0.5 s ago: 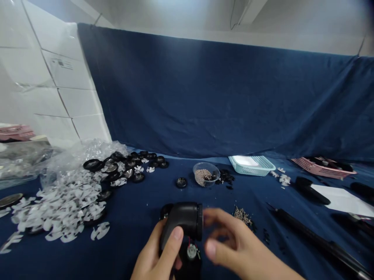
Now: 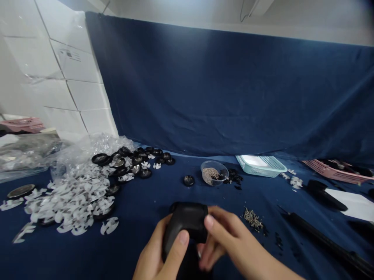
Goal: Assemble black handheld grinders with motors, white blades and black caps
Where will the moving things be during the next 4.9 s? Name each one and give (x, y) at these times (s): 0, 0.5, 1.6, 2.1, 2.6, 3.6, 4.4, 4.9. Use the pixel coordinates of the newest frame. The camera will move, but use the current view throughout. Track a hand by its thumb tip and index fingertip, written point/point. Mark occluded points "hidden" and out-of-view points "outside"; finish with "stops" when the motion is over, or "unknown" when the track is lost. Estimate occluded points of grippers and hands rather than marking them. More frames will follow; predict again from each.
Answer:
assembled black grinder with cap: (183, 226) (156, 209) outside hidden hidden hidden hidden hidden
curved black grinder cover shell: (174, 222) (174, 222) (174, 222) (174, 222) (174, 222) (175, 231) (170, 240) (172, 240)
right hand: (207, 224)/(193, 223) (172, 183)/(164, 188) unknown

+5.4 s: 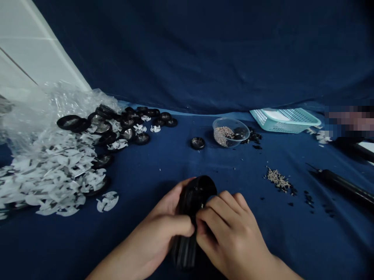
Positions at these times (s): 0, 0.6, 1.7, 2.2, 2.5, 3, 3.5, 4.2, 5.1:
curved black grinder cover shell: (189, 215) (198, 198) (198, 193) (199, 194) (199, 193) (202, 191) (208, 191) stops
left hand: (195, 229)/(198, 182) (203, 216)/(198, 175) (198, 206)/(190, 177) (198, 213)/(193, 178) (198, 210)/(193, 176) (198, 210)/(198, 177) (201, 211)/(206, 177) (201, 207)/(208, 179) (204, 208)/(210, 180)
right hand: (201, 216)/(199, 224) (212, 199)/(207, 207) (210, 196)/(203, 201) (211, 199)/(204, 207) (212, 199)/(204, 204) (215, 204)/(209, 210) (214, 203)/(212, 212) (218, 201)/(215, 209) (219, 202)/(215, 210)

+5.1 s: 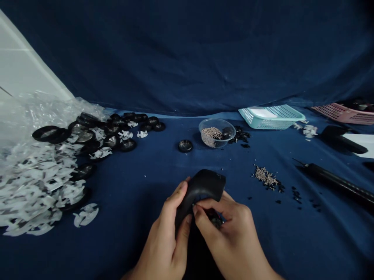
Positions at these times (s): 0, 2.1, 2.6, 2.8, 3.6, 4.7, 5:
curved black grinder cover shell: (191, 199) hidden (198, 206) (196, 211) (185, 229) (190, 221) (189, 221)
right hand: (198, 209)/(193, 218) (212, 227)/(206, 227) (216, 226)/(210, 227) (213, 221)/(210, 224) (217, 231)/(212, 226) (208, 228)/(199, 226) (207, 227)/(197, 229)

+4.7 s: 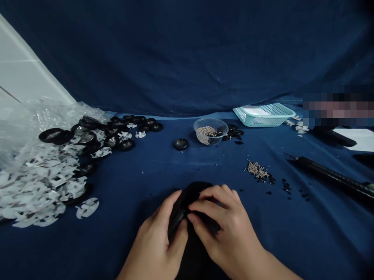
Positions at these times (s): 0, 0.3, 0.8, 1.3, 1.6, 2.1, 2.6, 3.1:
curved black grinder cover shell: (182, 210) (181, 209) (183, 208) (184, 208) (179, 206) (178, 204) (179, 206) (184, 214)
left hand: (182, 218)/(181, 192) (179, 221)/(182, 192) (179, 225)/(184, 192) (179, 226)/(186, 192) (180, 213)/(179, 187) (184, 200)/(187, 188) (183, 202)/(186, 191) (185, 221)/(184, 190)
right hand: (197, 213)/(188, 211) (196, 213)/(187, 214) (200, 211)/(189, 213) (198, 208)/(189, 208) (202, 202)/(197, 194) (197, 194)/(194, 183) (204, 190)/(195, 180) (219, 247)/(209, 179)

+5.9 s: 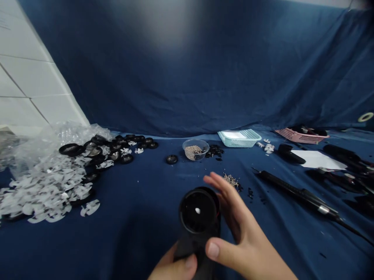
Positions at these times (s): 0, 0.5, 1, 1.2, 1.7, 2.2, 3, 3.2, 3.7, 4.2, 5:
curved black grinder cover shell: hidden (219, 199) (219, 200) (219, 195) (219, 193) (227, 194) (222, 199) (220, 199) (219, 200) (220, 202) (221, 203)
black grinder housing half with wired motor: hidden (200, 207) (206, 196) (208, 193) (210, 191) (217, 189) (212, 193) (210, 193) (211, 196) (213, 198) (215, 199)
right hand: (202, 242)/(213, 181) (206, 206)/(205, 173) (213, 183)/(210, 167) (212, 177)/(213, 166) (223, 171)/(215, 168) unknown

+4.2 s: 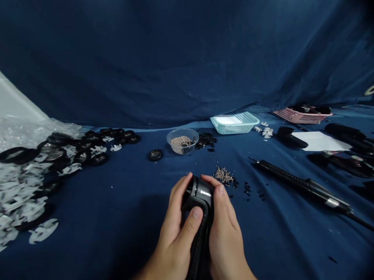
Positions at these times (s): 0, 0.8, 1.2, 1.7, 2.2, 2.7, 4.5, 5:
curved black grinder cover shell: (207, 222) (209, 220) (207, 222) (204, 214) (182, 218) (162, 256) (194, 250) outside
black grinder housing half with wired motor: (195, 222) (199, 220) (197, 219) (192, 215) (172, 220) (138, 264) (172, 256) outside
left hand: (195, 204)/(190, 179) (203, 201)/(198, 178) (201, 197)/(197, 178) (194, 201)/(189, 175) (160, 168)/(177, 177) (104, 166)/(145, 180) (193, 258)/(187, 263) outside/(251, 240)
right hand: (220, 185)/(203, 180) (220, 183)/(207, 180) (217, 185)/(205, 180) (211, 182)/(196, 176) (196, 187)/(189, 177) outside/(143, 269) (194, 233)/(165, 242) unknown

